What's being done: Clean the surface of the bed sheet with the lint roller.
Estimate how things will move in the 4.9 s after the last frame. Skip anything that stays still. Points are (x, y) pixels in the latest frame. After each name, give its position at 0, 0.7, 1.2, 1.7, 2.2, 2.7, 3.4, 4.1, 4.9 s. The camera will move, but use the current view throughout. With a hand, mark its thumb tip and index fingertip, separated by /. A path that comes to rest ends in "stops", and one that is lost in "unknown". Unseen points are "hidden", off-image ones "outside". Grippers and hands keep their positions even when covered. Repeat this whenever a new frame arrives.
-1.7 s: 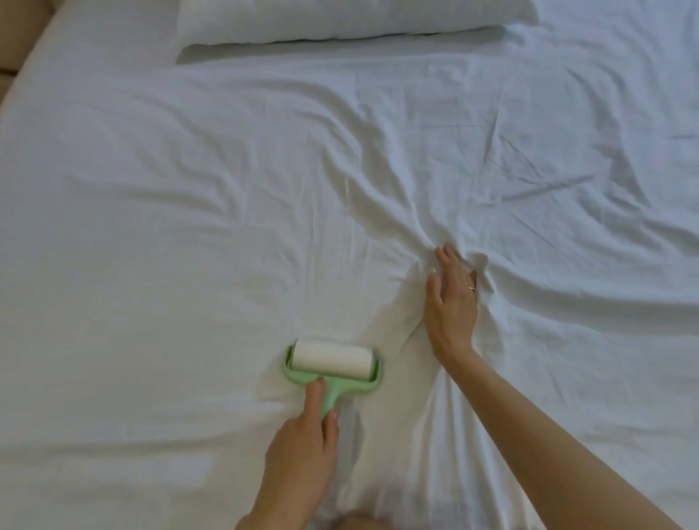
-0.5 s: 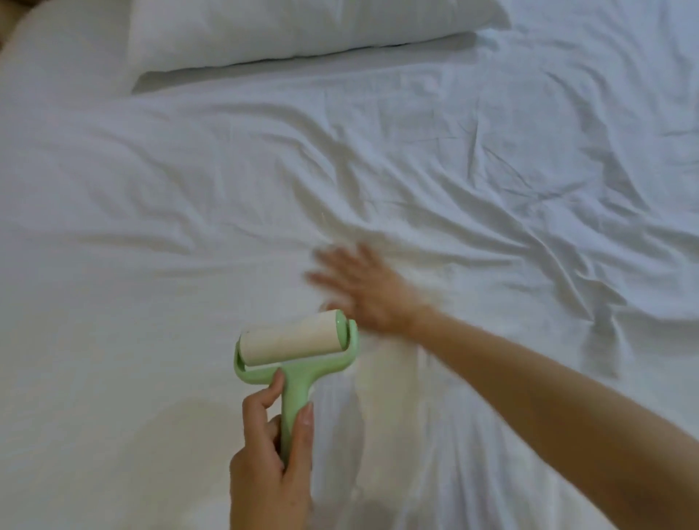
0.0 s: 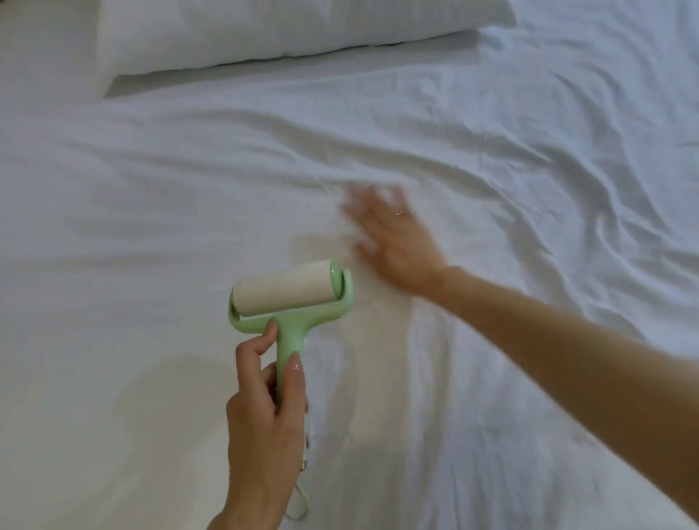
green lint roller: (291, 314) (300, 316) (308, 220) (310, 206) (326, 112) (370, 226) (417, 112) (407, 196) (410, 211)
left hand: (297, 358)/(299, 342) (308, 363)/(304, 332) (308, 239)/(300, 227) (309, 226)/(301, 212) (329, 122)/(318, 121) (385, 264)/(377, 238) (421, 116)/(407, 111) (412, 203)/(394, 190) (416, 224)/(396, 218)
right hand: (359, 241)/(351, 205) (467, 170)/(472, 142) (488, 241)/(490, 209) (491, 245)/(490, 210) (491, 248)/(488, 210) stops

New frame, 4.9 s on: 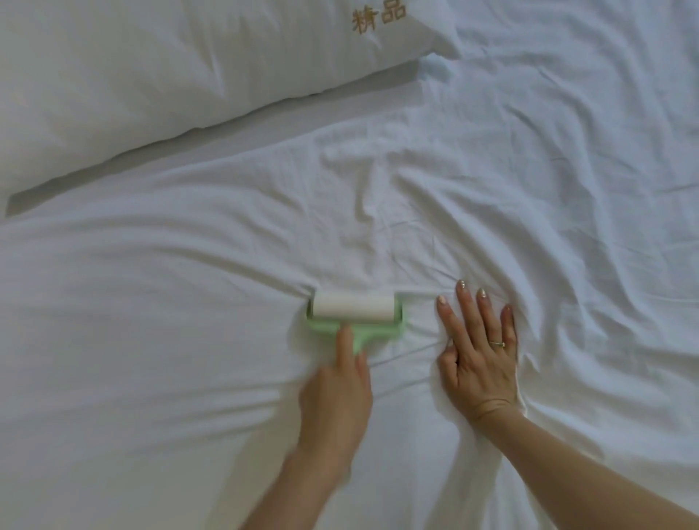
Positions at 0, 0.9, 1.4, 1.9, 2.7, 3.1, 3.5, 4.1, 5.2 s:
green lint roller: (355, 321) outside (351, 427) outside outside outside outside (565, 522) (558, 439)
left hand: (361, 347)/(343, 325) outside (354, 464)/(341, 428) outside outside outside outside outside (546, 261)/(564, 232)
right hand: (456, 341)/(446, 295) (538, 316)/(549, 269) (502, 428)/(497, 379) (429, 499)/(418, 448) outside/(440, 520) outside/(638, 490) outside/(589, 493) outside/(587, 523) (570, 484)/(586, 452)

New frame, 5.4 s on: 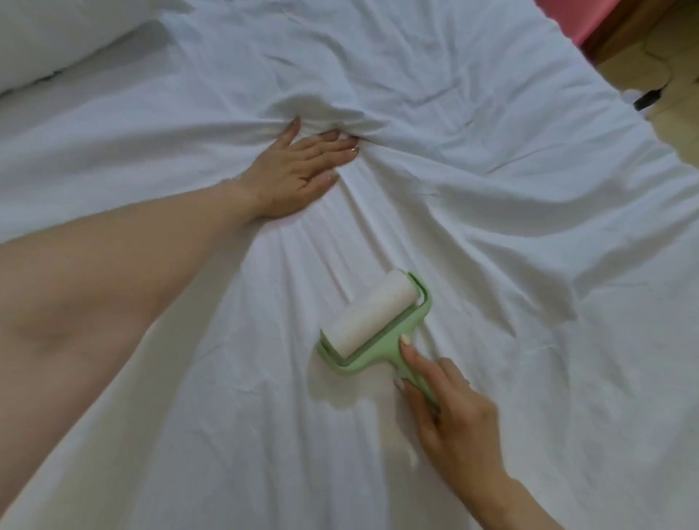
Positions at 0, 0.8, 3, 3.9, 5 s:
green lint roller: (381, 335) (356, 265) (455, 376) (462, 409) (494, 444)
left hand: (330, 173)/(349, 150) (299, 119)/(319, 101) (285, 113)/(306, 92) (411, 311)/(417, 277) (349, 471)/(326, 433)
right hand: (408, 382)/(403, 339) (373, 289)/(360, 262) (459, 377)/(442, 323) (496, 463)/(485, 424) (561, 529)/(527, 486)

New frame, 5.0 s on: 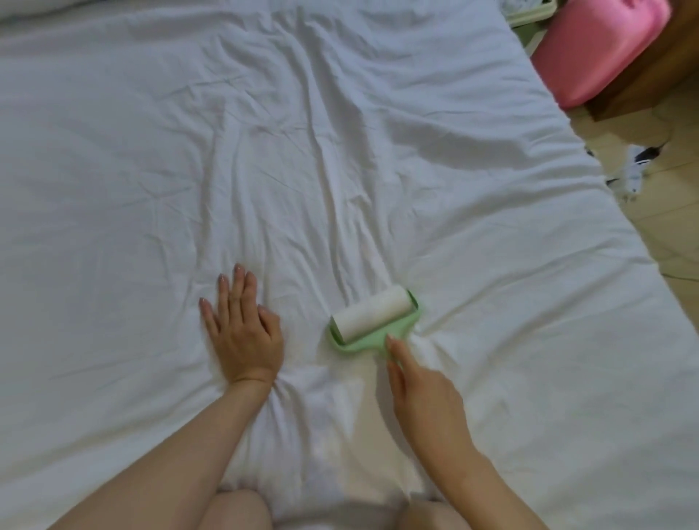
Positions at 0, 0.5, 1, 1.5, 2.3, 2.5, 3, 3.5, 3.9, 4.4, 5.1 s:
green lint roller: (378, 329) (326, 229) (325, 234) (371, 282) (367, 118) (391, 178) (367, 130) (313, 119) (315, 104) stops
left hand: (256, 308)/(248, 277) (255, 308)/(248, 277) (257, 307)/(250, 279) (264, 284)/(253, 257) (293, 158)/(293, 131) (295, 159)/(293, 132) (292, 157)/(291, 135) (284, 157)/(262, 137) (285, 156)/(270, 149) stops
right hand: (391, 364)/(381, 339) (342, 253)/(337, 237) (343, 254)/(340, 235) (392, 291)/(384, 266) (381, 133)/(376, 121) (396, 214)/(386, 184) (373, 157)/(379, 131) (335, 117)/(333, 126) (428, 74)/(427, 54) (335, 68)/(323, 51) (310, 56)/(294, 40)

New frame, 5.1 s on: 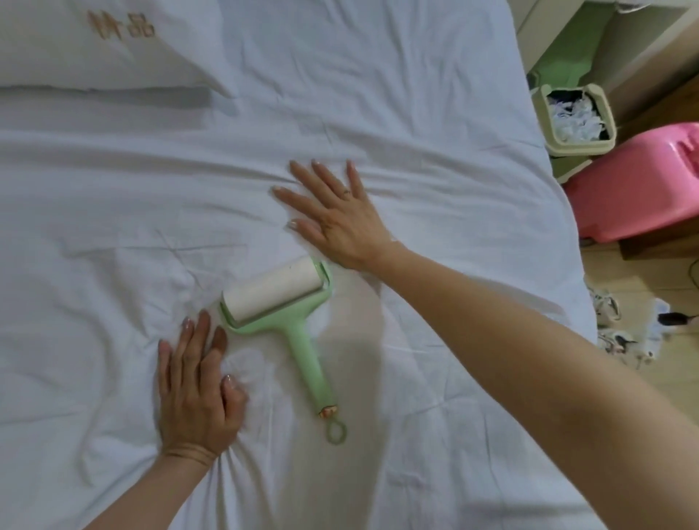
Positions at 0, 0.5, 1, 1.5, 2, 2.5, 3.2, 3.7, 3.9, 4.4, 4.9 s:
green lint roller: (284, 315) (284, 315) (282, 304) (203, 351) (340, 364) (366, 376) (322, 449) (269, 424) (304, 384) (302, 358) (282, 286)
left hand: (225, 370)/(218, 334) (212, 363)/(190, 319) (323, 366)/(287, 375) (261, 439)/(238, 455) (380, 473)/(338, 465) (418, 485)/(383, 477) outside/(343, 518) (317, 516)/(293, 498) (334, 463)/(305, 462) (331, 428)/(307, 445) (321, 337)/(279, 319)
right hand: (300, 223)/(288, 190) (427, 238)/(443, 194) (512, 270)/(542, 240) (449, 391)/(443, 347) outside (390, 431)/(369, 379) (481, 182)/(498, 148) (423, 208)/(421, 174) (510, 186)/(529, 157) (486, 265)/(484, 229) (438, 313)/(421, 278)

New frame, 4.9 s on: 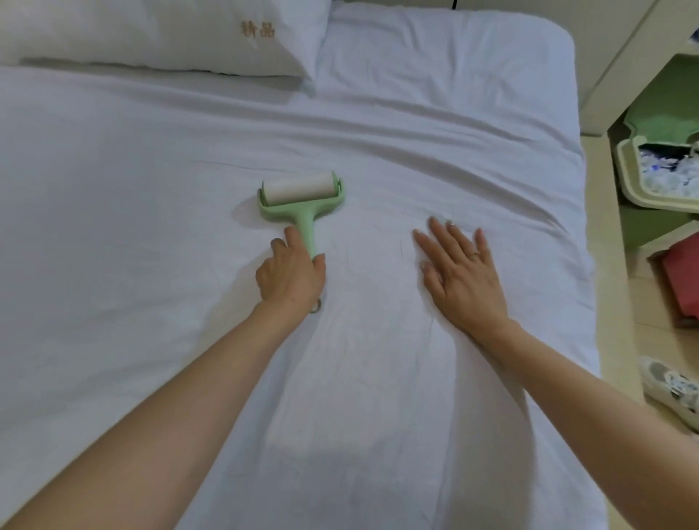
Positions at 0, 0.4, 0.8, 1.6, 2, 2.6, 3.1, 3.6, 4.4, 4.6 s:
green lint roller: (303, 205) (300, 230) (249, 305) (246, 259) (312, 214) (281, 306) (322, 185) (288, 283) (297, 288) (246, 456)
left hand: (317, 248)/(292, 227) (304, 257)/(292, 221) (246, 337)/(243, 307) (236, 282)/(237, 272) (310, 235)/(302, 220) (277, 333)/(273, 308) (319, 199)/(312, 189) (287, 309)/(278, 287) (293, 315)/(287, 294) (232, 500)/(241, 434)
right hand: (428, 265)/(421, 236) (436, 252)/(441, 222) (440, 245)/(455, 214) (499, 213)/(519, 189) (475, 210)/(488, 179) (398, 222)/(407, 190) (387, 240)/(395, 207) (389, 237)/(397, 203) (384, 306)/(395, 268) (384, 306)/(394, 266)

